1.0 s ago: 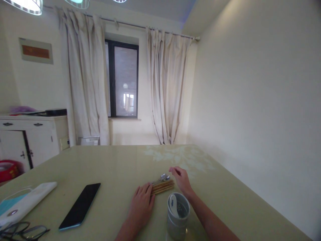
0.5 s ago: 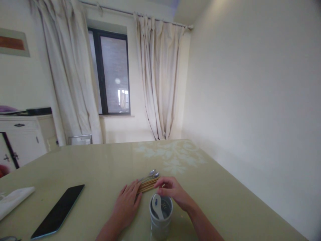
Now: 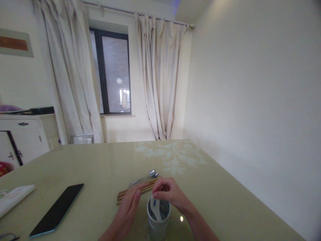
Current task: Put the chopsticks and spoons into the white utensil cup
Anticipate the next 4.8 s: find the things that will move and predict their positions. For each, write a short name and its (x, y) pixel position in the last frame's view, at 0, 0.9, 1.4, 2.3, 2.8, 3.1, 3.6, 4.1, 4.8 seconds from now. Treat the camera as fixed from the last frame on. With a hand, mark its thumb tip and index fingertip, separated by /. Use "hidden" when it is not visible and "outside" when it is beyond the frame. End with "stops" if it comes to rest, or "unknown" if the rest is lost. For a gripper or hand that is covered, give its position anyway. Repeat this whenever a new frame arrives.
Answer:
white ceramic spoon: (156, 208) (168, 178) (157, 178) (149, 185) (133, 171) (138, 173) (140, 172) stops
left hand: (140, 194)/(146, 184) (161, 232)/(162, 198) (138, 190)/(143, 183) (137, 192)/(146, 188) (127, 173)/(130, 175) (132, 174)/(134, 175) (134, 176)/(138, 176) (142, 191)/(143, 191) (143, 193)/(144, 196)
right hand: (152, 197)/(153, 194) (171, 168)/(171, 169) (164, 175)/(165, 175) (154, 180)/(154, 182) (156, 178)/(156, 183) (157, 178)/(156, 182) (157, 177)/(156, 181) (162, 175)/(162, 180) (162, 183)/(160, 183)

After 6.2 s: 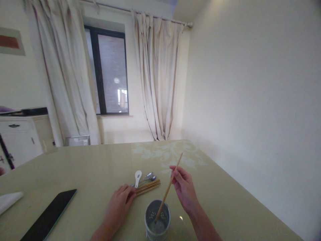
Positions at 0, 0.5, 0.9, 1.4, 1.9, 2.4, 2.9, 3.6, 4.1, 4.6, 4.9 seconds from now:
wooden chopstick: (169, 187) (160, 195) stops
wooden chopstick: hidden hidden hidden (152, 184) (163, 177) (178, 175) (158, 196) stops
wooden chopstick: hidden hidden hidden hidden hidden hidden (148, 190) (151, 188) (187, 176) (166, 196) (164, 196)
left hand: (135, 193)/(136, 195) (137, 196)/(138, 199) (137, 195)/(138, 199) (143, 191)/(145, 192) (142, 191)/(145, 192) (134, 194)/(137, 194) (135, 196)/(137, 199) (144, 193)/(147, 196) (137, 195)/(143, 193) (142, 195)/(143, 198) (147, 194)/(151, 193)
right hand: (174, 170)/(170, 167) (159, 180)/(160, 186) (160, 182)/(161, 188) (152, 183)/(153, 188) (167, 170)/(165, 174) (183, 167)/(181, 170) (170, 177)/(168, 190) (154, 181)/(156, 196) (198, 161)/(193, 165) (176, 170)/(169, 187) (155, 180)/(154, 190)

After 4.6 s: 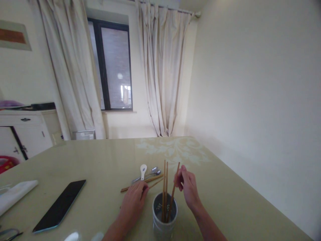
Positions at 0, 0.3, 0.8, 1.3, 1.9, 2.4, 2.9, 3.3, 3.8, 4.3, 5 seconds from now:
metal spoon: (154, 173) (154, 173) (154, 173) (154, 173) (154, 173) (154, 173) (154, 173) (154, 173) (155, 178) (180, 170) (171, 188)
metal spoon: (151, 172) (151, 172) (151, 172) (151, 172) (151, 172) (151, 172) (151, 172) (151, 172) (151, 172) (151, 172) (150, 182)
wooden chopstick: (155, 183) (160, 182) (197, 175) (173, 191) (172, 190) (172, 190) (172, 190) (172, 190) hidden hidden hidden
wooden chopstick: hidden hidden hidden (153, 183) (191, 170) (173, 188) (173, 188) (173, 188) hidden hidden hidden
wooden chopstick: hidden hidden hidden hidden (152, 183) (151, 179) (166, 176) (195, 176) (171, 189) hidden hidden
left hand: (147, 188)/(148, 191) (152, 188)/(156, 187) (141, 190)/(146, 185) (147, 187)/(150, 189) (138, 187)/(143, 183) (143, 185)/(148, 184) (142, 188)/(151, 181) (139, 187)/(143, 184) (144, 186)/(146, 191) (145, 187)/(150, 186) (141, 187)/(143, 190)
right hand: (182, 165)/(174, 182) (160, 175)/(159, 184) (207, 159)/(201, 162) (176, 166)/(172, 182) (203, 158)/(201, 158) (187, 165)/(178, 174) (174, 167)/(173, 173) (205, 160)/(201, 163) (174, 169)/(172, 187) (183, 162)/(179, 166) (182, 169)/(174, 173)

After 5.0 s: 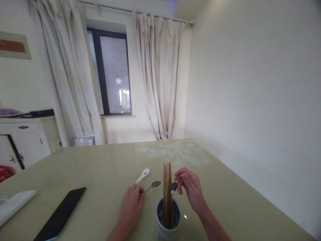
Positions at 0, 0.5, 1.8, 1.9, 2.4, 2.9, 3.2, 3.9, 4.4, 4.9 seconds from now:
white utensil cup: (169, 220) (169, 220) (169, 220) (169, 220) (169, 221) (162, 214) (160, 212) (161, 206) (160, 194) (177, 177)
white ceramic spoon: (143, 175) (143, 175) (151, 180) (160, 181) (201, 169) (165, 203) (196, 165) stops
metal spoon: (151, 187) (166, 180) (169, 182) (169, 182) (169, 182) (169, 182) (169, 182) (169, 182) (169, 182) hidden
left hand: (143, 192)/(145, 195) (149, 187)/(152, 189) (146, 185)/(146, 188) (151, 187)/(152, 190) (158, 226)/(163, 189) (165, 219)/(161, 186) (160, 214)/(158, 184) (160, 211)/(157, 183) (157, 197)/(156, 181) (152, 196)/(151, 183)
right hand: (183, 172)/(175, 176) (172, 171)/(171, 174) unknown

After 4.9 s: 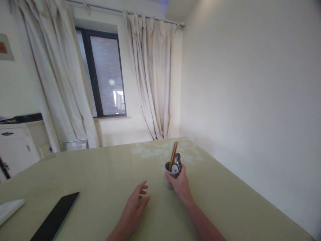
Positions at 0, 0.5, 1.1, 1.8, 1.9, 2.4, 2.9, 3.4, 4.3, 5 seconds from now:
white utensil cup: (172, 175) (185, 168) (186, 169) (186, 169) (186, 169) (186, 169) (186, 169) (186, 169) (183, 171) (144, 211)
left hand: (147, 196)/(146, 183) (148, 194)/(148, 184) (156, 213)/(160, 197) (155, 211)/(160, 201) (155, 212)/(160, 201) (155, 211)/(159, 201) (154, 211)/(159, 204) (150, 203)/(158, 192) (144, 199)/(150, 185) (140, 181)/(140, 170)
right hand: (167, 172)/(175, 164) (180, 161)/(199, 158) (130, 225)/(132, 204) (132, 223)/(133, 202) (132, 223)/(134, 202) (132, 223)/(134, 201) (133, 223)/(135, 201) (140, 205)/(141, 188) (183, 160)/(185, 162) (144, 199)/(142, 186)

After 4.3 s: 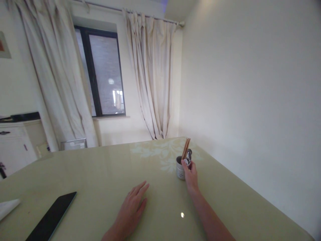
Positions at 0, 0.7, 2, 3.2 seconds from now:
white utensil cup: (182, 169) (143, 210) (143, 212) (143, 208)
bunch of wooden chopsticks: (186, 149) (186, 149) (136, 183) (126, 178)
left hand: (144, 198)/(149, 184) (139, 180)/(139, 169) (142, 184)/(145, 186) (128, 180)/(127, 186)
right hand: (182, 159)/(184, 161) (144, 198)/(141, 185) (146, 197)/(144, 181) (145, 197)/(143, 184)

